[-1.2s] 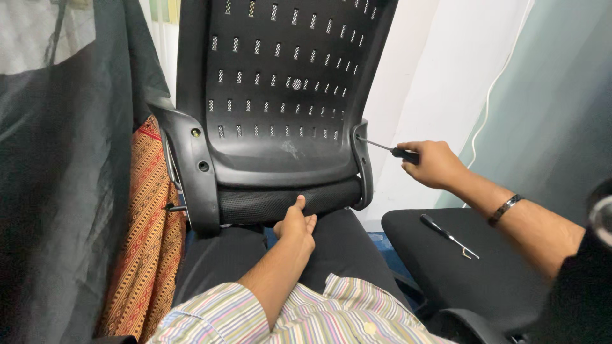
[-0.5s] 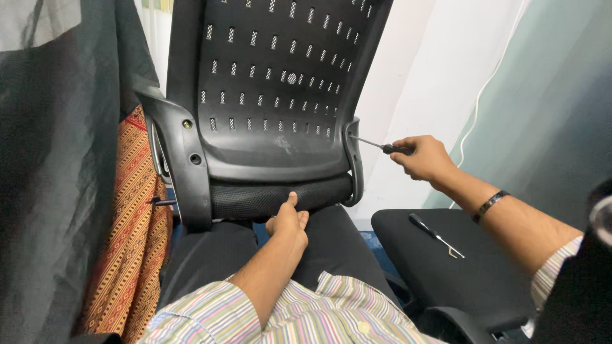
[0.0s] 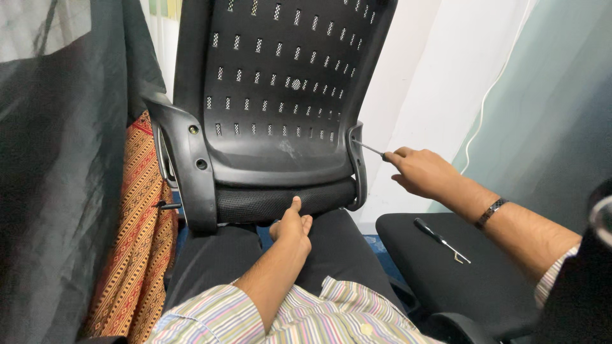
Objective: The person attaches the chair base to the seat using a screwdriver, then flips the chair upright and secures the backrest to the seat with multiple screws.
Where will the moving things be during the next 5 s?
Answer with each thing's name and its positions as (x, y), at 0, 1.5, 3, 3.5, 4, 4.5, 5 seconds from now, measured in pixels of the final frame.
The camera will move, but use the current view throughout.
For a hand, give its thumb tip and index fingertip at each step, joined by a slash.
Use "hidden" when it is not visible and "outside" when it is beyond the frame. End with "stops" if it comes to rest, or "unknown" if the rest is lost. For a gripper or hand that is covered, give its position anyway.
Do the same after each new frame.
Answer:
black-handled screwdriver: (386, 157) (382, 147) (379, 148) (384, 165) (381, 172) (368, 185) (360, 190)
left hand: (297, 199)/(291, 219) (301, 200)/(301, 213) (301, 211)/(299, 214) (300, 214)/(302, 219) (275, 173)/(272, 173) (231, 175)/(171, 158) (217, 168)/(165, 156)
right hand: (396, 172)/(389, 154) (390, 153)/(387, 147) (386, 153)/(385, 148) (382, 159)/(384, 169) (371, 167)/(370, 175) (362, 170)/(361, 188) (341, 181)/(347, 197)

